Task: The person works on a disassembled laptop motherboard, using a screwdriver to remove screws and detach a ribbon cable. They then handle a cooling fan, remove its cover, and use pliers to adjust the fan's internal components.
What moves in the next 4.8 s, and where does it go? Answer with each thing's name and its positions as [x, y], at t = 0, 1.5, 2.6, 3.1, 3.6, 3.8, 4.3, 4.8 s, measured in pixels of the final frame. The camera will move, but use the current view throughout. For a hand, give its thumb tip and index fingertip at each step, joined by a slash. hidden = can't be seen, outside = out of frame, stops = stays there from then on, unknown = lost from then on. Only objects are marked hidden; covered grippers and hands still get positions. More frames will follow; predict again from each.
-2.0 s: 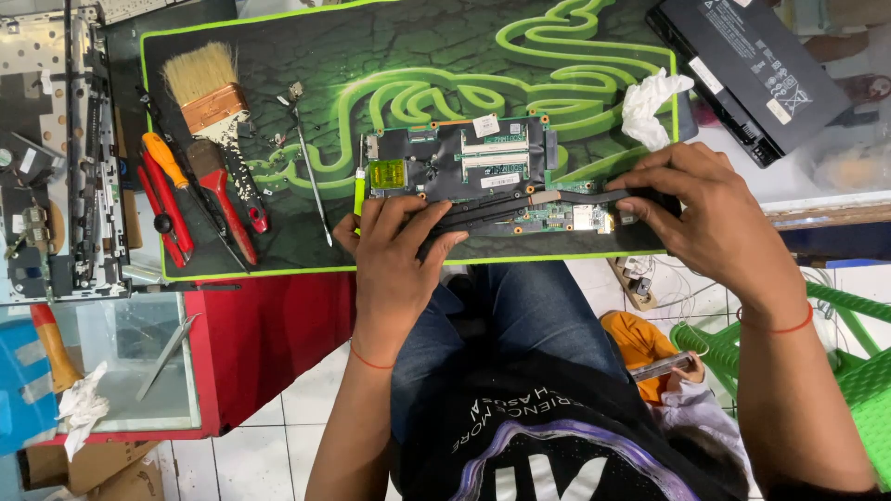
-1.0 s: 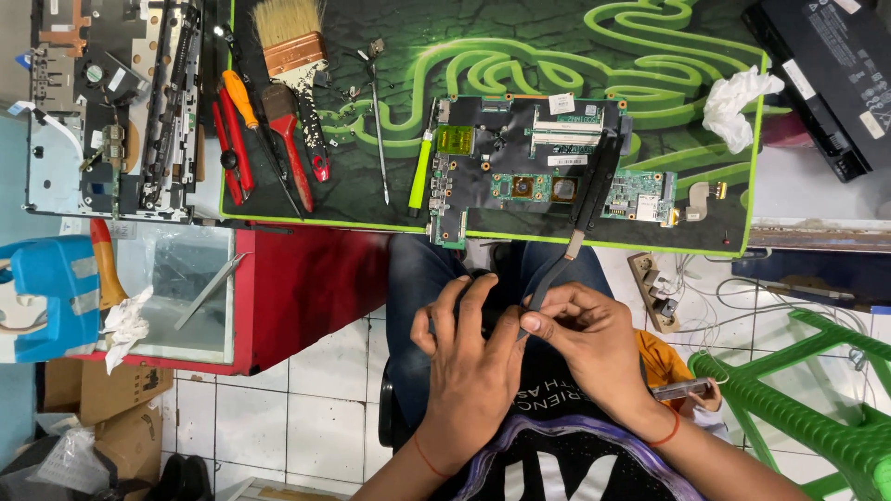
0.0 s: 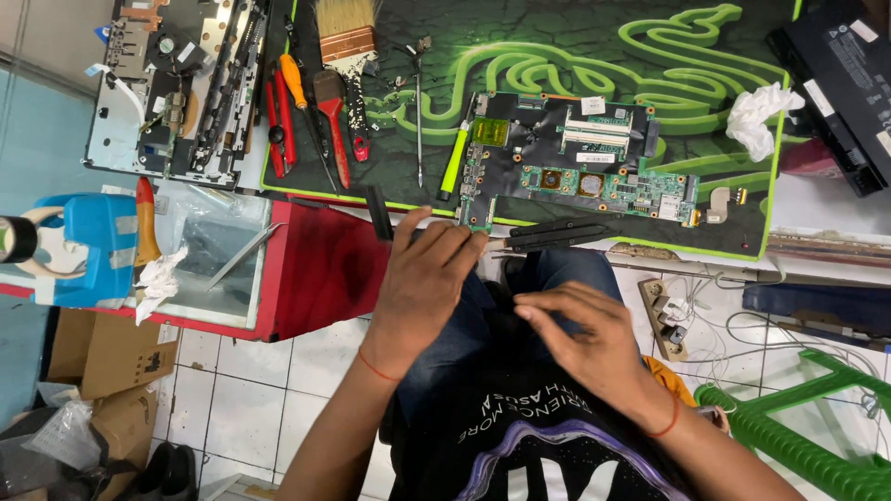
black heatsink with heat pipe: [494, 242] [639, 254] [631, 185] [641, 185] [649, 176] [644, 179] stops
left hand: [482, 249]/[486, 234] [542, 261]/[533, 237] [548, 188]/[541, 170] [549, 188]/[542, 171] [552, 177]/[543, 161] [550, 182]/[541, 166] [549, 183]/[541, 170] [529, 166]/[534, 160]
right hand: [521, 308]/[513, 301] [635, 268]/[633, 233] [647, 193]/[631, 174] [709, 259]/[742, 180] [717, 273]/[759, 185] [708, 282]/[738, 196] [704, 291]/[727, 207] [703, 292]/[727, 207]

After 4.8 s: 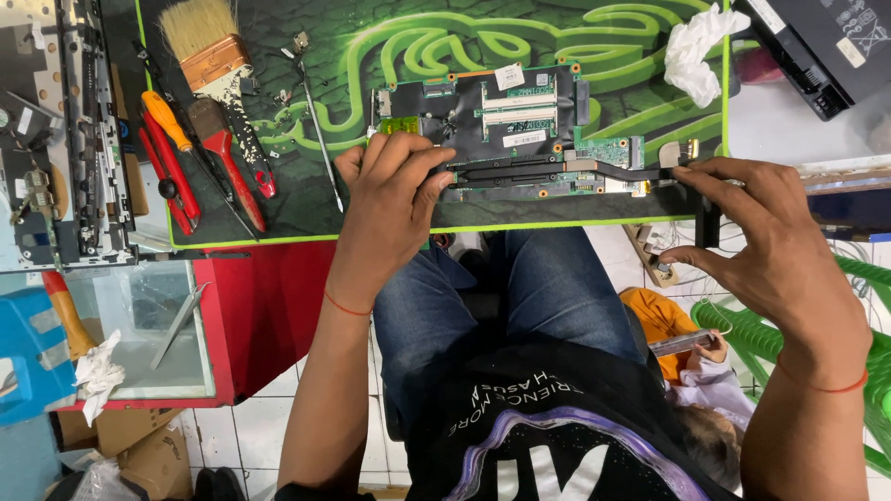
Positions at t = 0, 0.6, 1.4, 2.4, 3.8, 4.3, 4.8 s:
lime-green screwdriver: [371, 154] [371, 154] [371, 154] [371, 154] [371, 154] [333, 150] [410, 154]
left hand: [448, 172]/[455, 159] [428, 177]/[448, 165] [485, 185]/[486, 172] [506, 193]/[514, 180] [367, 203]/[354, 194] [331, 167]/[321, 159] [407, 161]/[393, 154]
right hand: [668, 264]/[678, 169] [669, 264]/[680, 167] [670, 268]/[677, 175] [669, 273]/[673, 178] [487, 238]/[520, 173] stops

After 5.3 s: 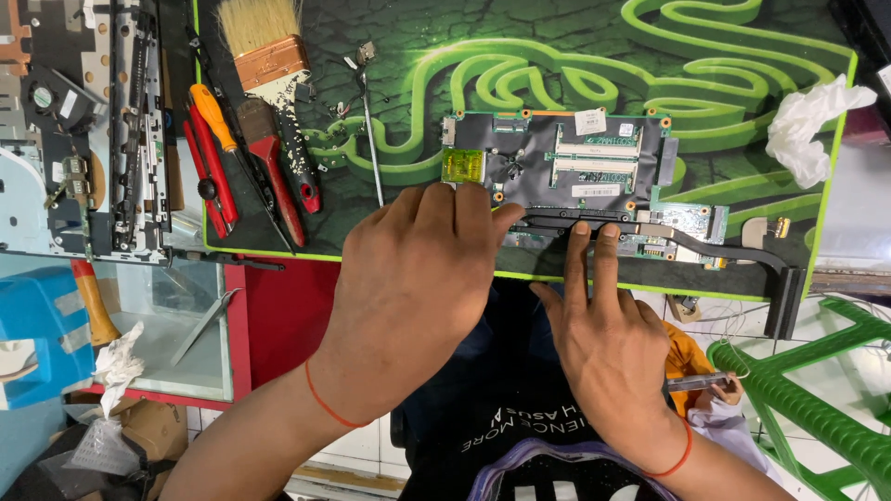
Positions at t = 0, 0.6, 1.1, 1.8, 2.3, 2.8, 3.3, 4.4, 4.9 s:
left hand: [523, 212]/[465, 234] [516, 226]/[513, 192] [513, 229]/[498, 175] [472, 221]/[511, 204] [552, 238]/[521, 245] [551, 236]/[530, 240] [545, 261]/[575, 261] [561, 258]/[587, 247] [539, 252]/[546, 273]
right hand: [531, 280]/[583, 227] [536, 282]/[582, 229] [539, 283]/[582, 230] [539, 289]/[582, 231] [544, 289]/[579, 232] [543, 289]/[579, 232] [546, 289]/[582, 241] [556, 279]/[588, 236] [559, 279]/[587, 245]

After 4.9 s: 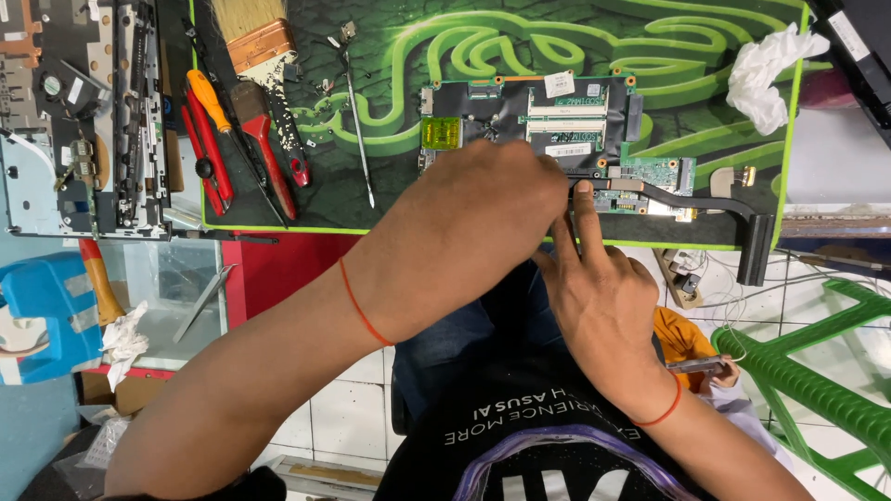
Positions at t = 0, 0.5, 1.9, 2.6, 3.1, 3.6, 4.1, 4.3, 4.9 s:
left hand: [511, 205]/[518, 224] [517, 192]/[541, 173] [611, 196]/[612, 200] [596, 177]/[604, 194] [602, 165]/[617, 175] [624, 159]/[646, 149] [603, 190]/[606, 201] [603, 157]/[617, 185] [599, 179]/[614, 201]
right hand: [538, 240]/[562, 204] [532, 242]/[565, 196] [596, 285]/[575, 301] [588, 282]/[573, 295] [594, 281]/[575, 300] [600, 281]/[578, 301] [580, 289]/[568, 300] stops

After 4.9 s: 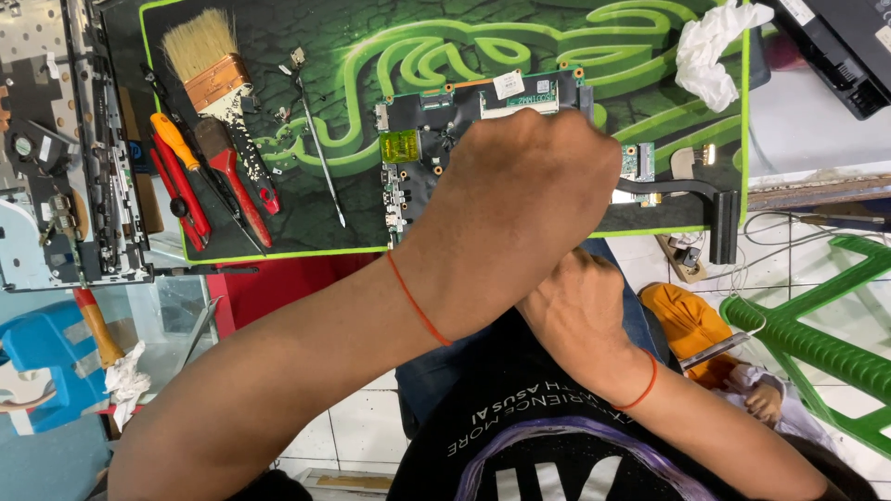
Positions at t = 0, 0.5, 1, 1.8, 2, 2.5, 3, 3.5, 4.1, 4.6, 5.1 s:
left hand: [548, 180]/[564, 202] [585, 178]/[595, 157] [569, 199]/[576, 213] [570, 158]/[591, 152] [559, 182]/[563, 206] [557, 152]/[582, 142] [558, 184]/[575, 187] [531, 193]/[531, 221] [503, 191]/[527, 211] [514, 198]/[526, 223] [549, 202]/[572, 217]
right hand: [558, 286]/[549, 304] [568, 284]/[553, 308] [569, 284]/[555, 306] [563, 277]/[554, 301] [561, 273]/[553, 296] [548, 250]/[545, 272] [577, 273]/[557, 296] [552, 269]/[534, 284] [560, 266]/[537, 273] [555, 270]/[537, 278] [553, 277]/[538, 291]

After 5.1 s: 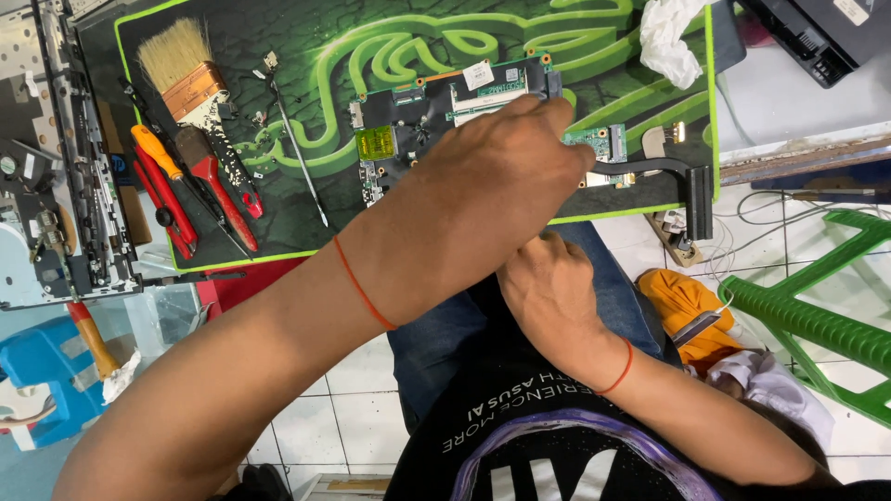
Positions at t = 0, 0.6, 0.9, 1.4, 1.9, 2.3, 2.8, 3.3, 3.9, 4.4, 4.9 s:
left hand: [516, 183]/[537, 195] [523, 184]/[539, 184] [542, 187]/[554, 151] [519, 184]/[515, 207] [528, 162]/[534, 184] [541, 157]/[563, 157] [416, 141]/[424, 155] [454, 164]/[451, 175] [462, 155]/[481, 123] [475, 169]/[473, 171] [435, 144]/[455, 105]
right hand: [536, 262]/[521, 277] [543, 264]/[527, 283] [532, 256]/[518, 263] [556, 261]/[531, 282] [548, 263]/[531, 282] [528, 242]/[518, 247] [480, 241]/[496, 176] stops

